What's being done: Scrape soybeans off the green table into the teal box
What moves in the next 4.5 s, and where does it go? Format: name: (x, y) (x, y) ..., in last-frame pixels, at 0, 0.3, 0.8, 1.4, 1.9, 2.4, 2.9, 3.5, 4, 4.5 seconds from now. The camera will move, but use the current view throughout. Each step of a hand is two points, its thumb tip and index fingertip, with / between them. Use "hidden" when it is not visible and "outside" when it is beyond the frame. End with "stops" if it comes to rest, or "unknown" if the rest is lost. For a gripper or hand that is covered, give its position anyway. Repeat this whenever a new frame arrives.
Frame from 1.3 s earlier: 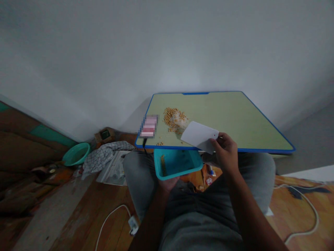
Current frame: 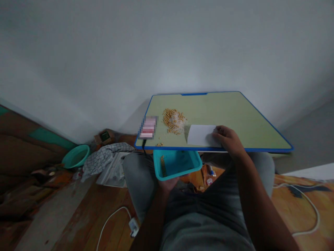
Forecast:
white plastic scraper: (204, 136) (204, 136) (204, 136) (203, 136) (203, 136) (203, 136) (203, 136) (203, 136) (187, 132) (174, 132)
right hand: (212, 134)/(212, 132) (212, 135)/(213, 132) (212, 135)/(212, 133) (212, 135)/(212, 133) (211, 135)/(212, 133) (212, 135)/(213, 133) (212, 135)/(212, 133) (211, 135)/(213, 133) (196, 132)/(198, 130) (183, 132)/(183, 129)

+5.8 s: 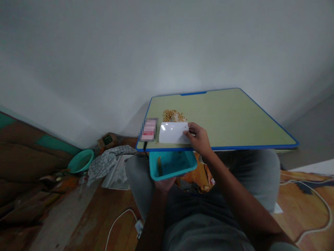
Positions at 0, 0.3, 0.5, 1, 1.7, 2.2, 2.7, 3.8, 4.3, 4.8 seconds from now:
white plastic scraper: (174, 133) (172, 132) (171, 132) (173, 129) (169, 134) (190, 122) (202, 121) stops
right hand: (183, 133)/(183, 129) (182, 132)/(181, 129) (180, 132)/(180, 129) (182, 129)/(182, 125) (179, 134)/(178, 130) (200, 124)/(202, 122) (212, 123)/(215, 120) stops

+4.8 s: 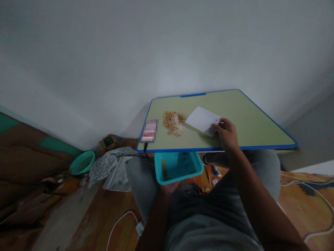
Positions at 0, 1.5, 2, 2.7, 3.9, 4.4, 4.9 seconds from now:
white plastic scraper: (203, 121) (198, 126) (197, 126) (196, 127) (196, 129) (196, 130) (194, 132)
right hand: (212, 124)/(215, 122) (207, 128)/(210, 124) (205, 128)/(208, 125) (205, 128)/(206, 127) (204, 130)/(207, 128) (204, 131)/(207, 129) (203, 132)/(206, 131)

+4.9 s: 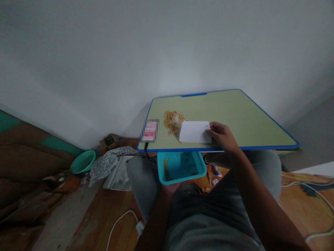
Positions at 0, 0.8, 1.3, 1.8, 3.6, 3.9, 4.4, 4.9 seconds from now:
white plastic scraper: (195, 132) (191, 135) (190, 131) (185, 135) (193, 126) (192, 128) (192, 128) (189, 130)
right hand: (204, 132)/(207, 131) (201, 135)/(201, 133) (201, 136)/(200, 131) (197, 140)/(193, 135) (203, 132)/(203, 127) (203, 133)/(202, 128) (202, 133)/(202, 128) (201, 135)/(200, 130)

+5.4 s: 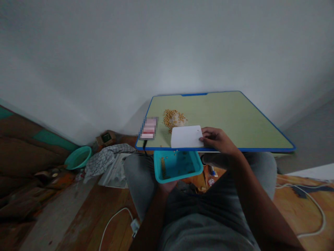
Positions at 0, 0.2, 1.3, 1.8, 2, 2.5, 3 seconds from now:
white plastic scraper: (187, 137) (187, 134) (183, 128) (193, 124) (193, 125) (192, 127) (192, 129)
left hand: (161, 159)/(174, 153) (161, 159)/(176, 153) (160, 159)/(176, 154) (161, 159)/(177, 155) (161, 159)/(176, 153) (160, 161)/(175, 154) (162, 163)/(177, 160)
right hand: (199, 141)/(198, 137) (199, 139)/(198, 135) (193, 134)/(195, 129) (203, 130)/(204, 126) (203, 131)/(204, 127) (202, 134)/(204, 130) (202, 134)/(203, 130)

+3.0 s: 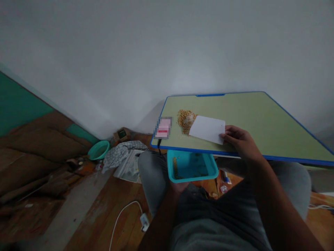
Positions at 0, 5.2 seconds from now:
right hand: (219, 135)/(220, 131) (217, 130)/(216, 125)

